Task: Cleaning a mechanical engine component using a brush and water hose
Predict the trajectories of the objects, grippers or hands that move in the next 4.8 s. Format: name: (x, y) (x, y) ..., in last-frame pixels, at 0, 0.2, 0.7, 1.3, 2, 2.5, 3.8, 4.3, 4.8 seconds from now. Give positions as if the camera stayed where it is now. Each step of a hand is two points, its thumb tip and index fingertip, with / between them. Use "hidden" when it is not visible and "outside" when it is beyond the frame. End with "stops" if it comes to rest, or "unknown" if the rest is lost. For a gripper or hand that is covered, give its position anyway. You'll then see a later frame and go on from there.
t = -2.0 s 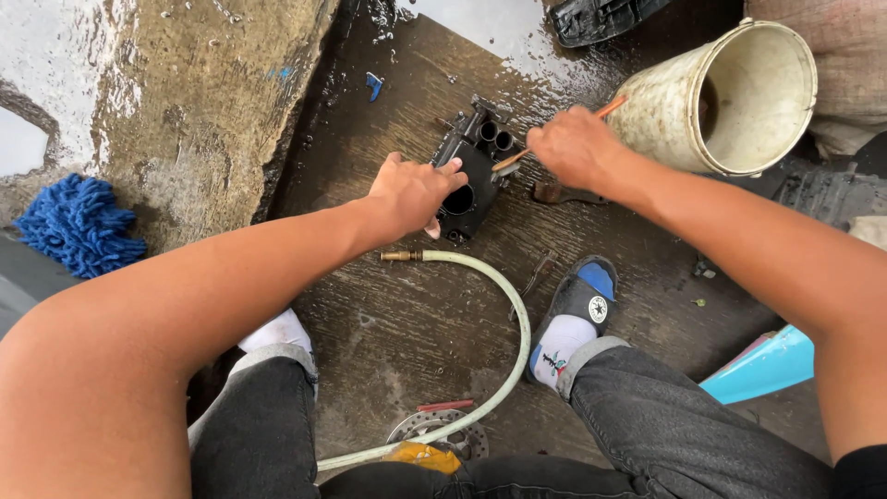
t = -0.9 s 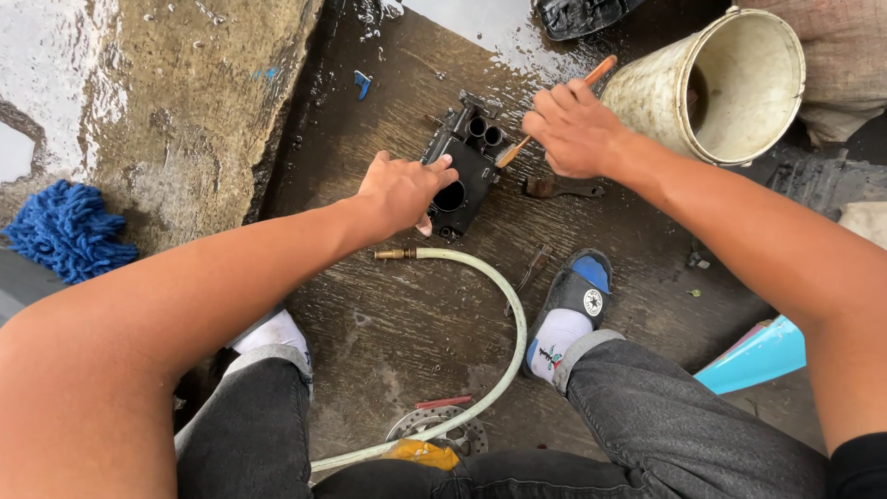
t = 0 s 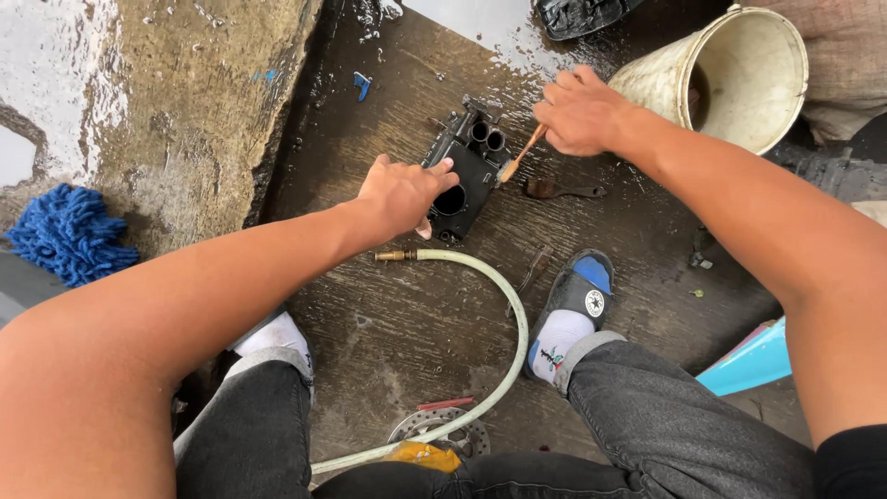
black engine component: (462, 172) (460, 172) (463, 169) (466, 167) (459, 178) (457, 178) (431, 182) stops
orange toothbrush: (542, 130) (532, 142) (544, 141) (567, 161) (508, 148) (507, 134) (544, 190) (522, 194) (527, 185)
left hand: (422, 233)/(444, 185) (422, 234)/(446, 182) (425, 231)/(448, 180) (484, 216)/(443, 149) (445, 202)/(442, 127) (438, 200)/(439, 127) (421, 227)/(427, 148) stops
right hand: (546, 124)/(564, 128) (537, 138)/(553, 146) (555, 136)/(566, 135) (572, 162)/(576, 156) (497, 145)/(517, 141) (496, 131)/(516, 130) (546, 192)/(552, 198) (521, 194)/(532, 199) (527, 184)/(538, 190)

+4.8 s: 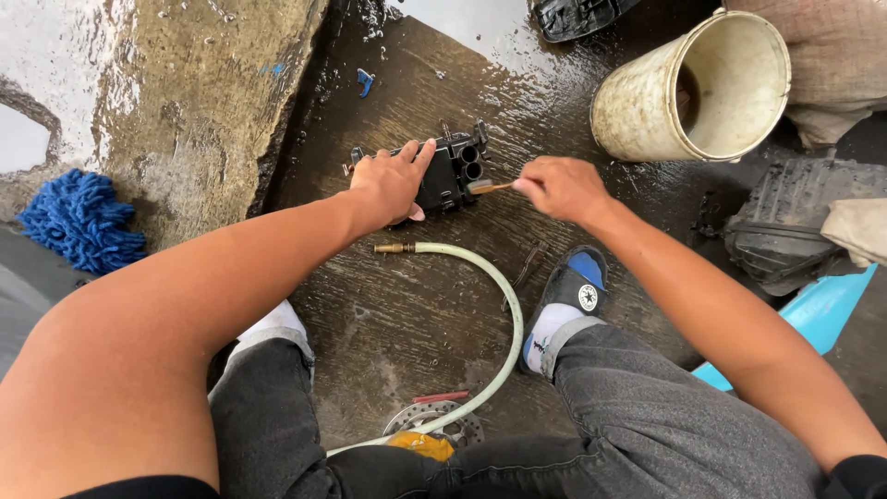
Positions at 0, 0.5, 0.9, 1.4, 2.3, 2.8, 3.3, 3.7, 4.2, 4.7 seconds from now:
black engine component: (430, 175) (429, 174) (429, 172) (433, 173) (421, 156) (429, 158) stops
orange toothbrush: (520, 183) (498, 191) (495, 193) (490, 208) (523, 190) (493, 146) (504, 143) (491, 154) (511, 148) (496, 138)
left hand: (417, 219)/(425, 142) (419, 218)/(426, 144) (418, 217)/(426, 141) (419, 212)/(426, 138) (414, 199)/(408, 130) (423, 205)/(419, 127) (413, 208)/(418, 136) (407, 209)/(417, 143) (406, 205)/(416, 146) (410, 207)/(422, 139)
right hand: (520, 182)/(531, 188) (496, 193)/(512, 201) (495, 195)/(512, 207) (489, 212)/(499, 234) (538, 207)/(532, 197) (497, 150)/(504, 155) (511, 144)/(520, 149) (498, 154)/(503, 161) (518, 153)/(525, 155) (494, 138)/(512, 136)

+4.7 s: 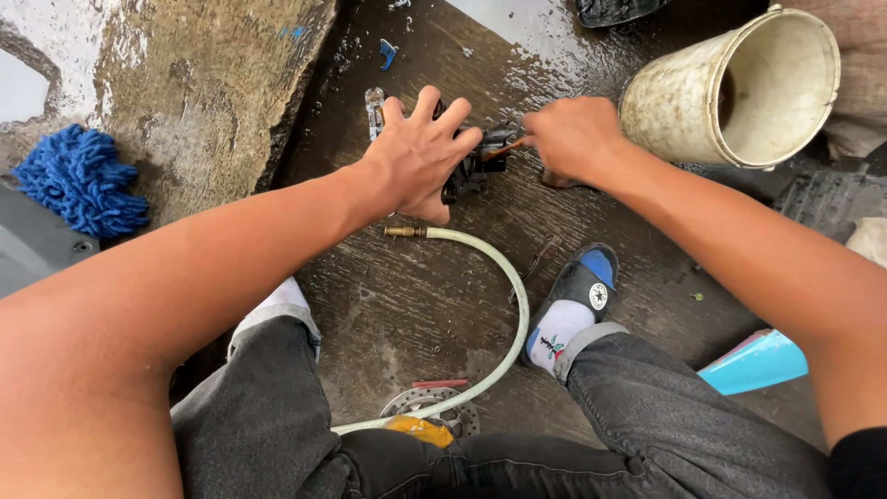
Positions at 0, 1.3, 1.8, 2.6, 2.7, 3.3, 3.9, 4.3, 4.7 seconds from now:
black engine component: (464, 158) (467, 165) (464, 164) (447, 167) (446, 167) (441, 172) (430, 182) (452, 168) (460, 163)
orange toothbrush: (527, 140) (513, 126) (507, 142) (548, 111) (540, 113) (543, 138) (572, 165) (566, 162) (546, 164)
left hand: (436, 206)/(455, 136) (435, 208)/(454, 140) (435, 211)/(451, 140) (416, 215)/(426, 146) (417, 216)/(426, 145) (408, 221)/(422, 153) (398, 231)/(409, 162) (417, 212)/(434, 153) (429, 204)/(447, 150)
right hand: (526, 141)/(543, 140) (518, 121)/(528, 117) (519, 137)/(526, 135) (551, 99)/(565, 109) (538, 108)/(551, 119) (550, 135)/(554, 140) (603, 176)/(589, 171) (595, 160)/(566, 159) (557, 168)/(551, 176)

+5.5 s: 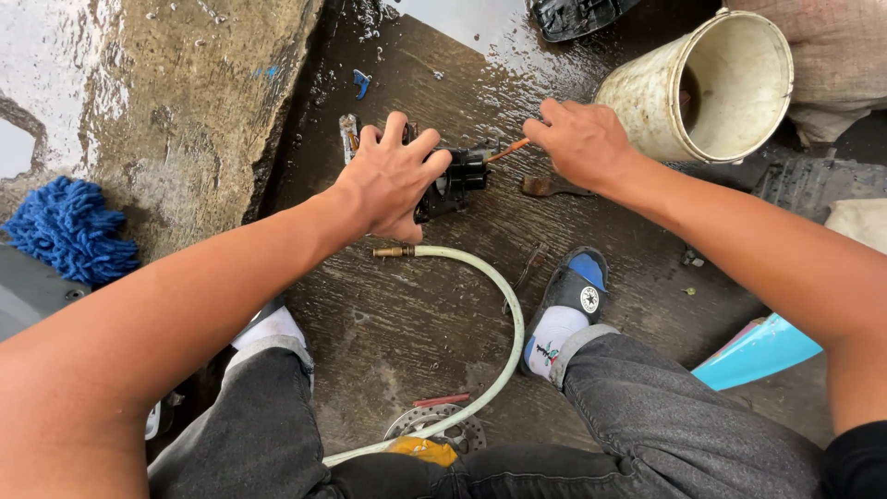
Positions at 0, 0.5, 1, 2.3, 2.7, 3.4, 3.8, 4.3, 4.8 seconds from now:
black engine component: (437, 180) (438, 181) (437, 181) (427, 186) stops
orange toothbrush: (527, 141) (509, 159) (500, 161) (502, 168) (512, 169) (519, 168) (508, 171) (553, 173) (545, 184)
left hand: (407, 220)/(420, 171) (409, 223)/(422, 170) (407, 221)/(420, 170) (396, 228)/(402, 176) (393, 234)/(396, 179) stops
right hand: (541, 120)/(545, 132) (515, 149)/(517, 154) (506, 158)/(507, 156) (531, 166)/(511, 164) (528, 170)/(521, 178) (532, 156)/(522, 173) (519, 168)/(505, 178) (597, 167)/(578, 159) (576, 185)/(567, 181)

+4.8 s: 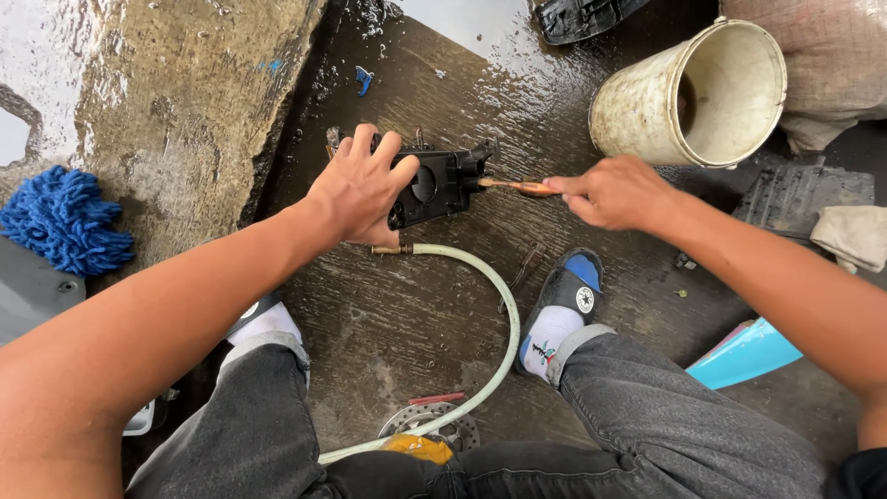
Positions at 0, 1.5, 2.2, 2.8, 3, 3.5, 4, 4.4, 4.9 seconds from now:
black engine component: (421, 186) (431, 183) (438, 188) (434, 186) (434, 187) (437, 187) stops
orange toothbrush: (541, 187) (508, 193) (510, 190) (510, 185) (539, 186) (516, 162) (513, 166) (520, 161) (531, 162)
left hand: (391, 231)/(393, 175) (392, 226)/(408, 173) (398, 227)/(416, 175) (398, 227)/(416, 171) (401, 227)/(419, 168) (406, 225)/(425, 173) stops
right hand: (570, 189)/(562, 186) (511, 198)/(507, 198) (508, 201)/(518, 190) (513, 184)/(529, 200) (557, 178)/(564, 203) (528, 170)/(523, 170) (518, 177)/(513, 179) (532, 169)/(526, 169) (545, 169)/(540, 171)

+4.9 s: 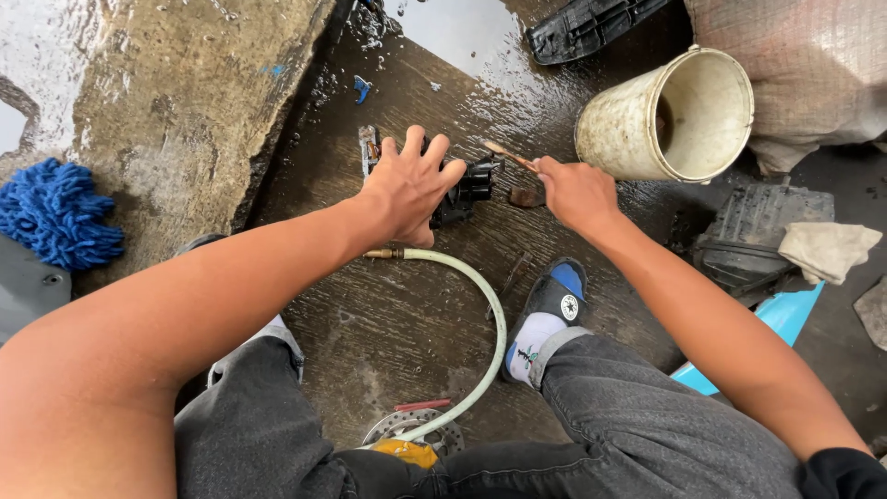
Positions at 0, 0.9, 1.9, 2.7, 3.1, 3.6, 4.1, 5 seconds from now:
black engine component: (449, 191) (451, 192) (458, 192) (440, 191) (414, 198) (403, 199) (411, 196) (454, 194)
orange toothbrush: (534, 168) (519, 182) (497, 188) (491, 251) (487, 248) (487, 228) (503, 226) (541, 175)
left hand: (417, 225)/(436, 178) (418, 230)/(434, 178) (425, 229)/(440, 180) (409, 228)/(420, 180) (381, 239)/(387, 183) (370, 246)/(381, 179) (377, 243)/(394, 178) (439, 200)/(450, 141)
right hand: (548, 175)/(543, 177) (528, 190)/(522, 187) (508, 204)/(500, 184) (502, 278)/(496, 259) (498, 270)/(495, 256) (500, 231)/(498, 234) (519, 232)/(515, 230) (560, 183)/(555, 180)

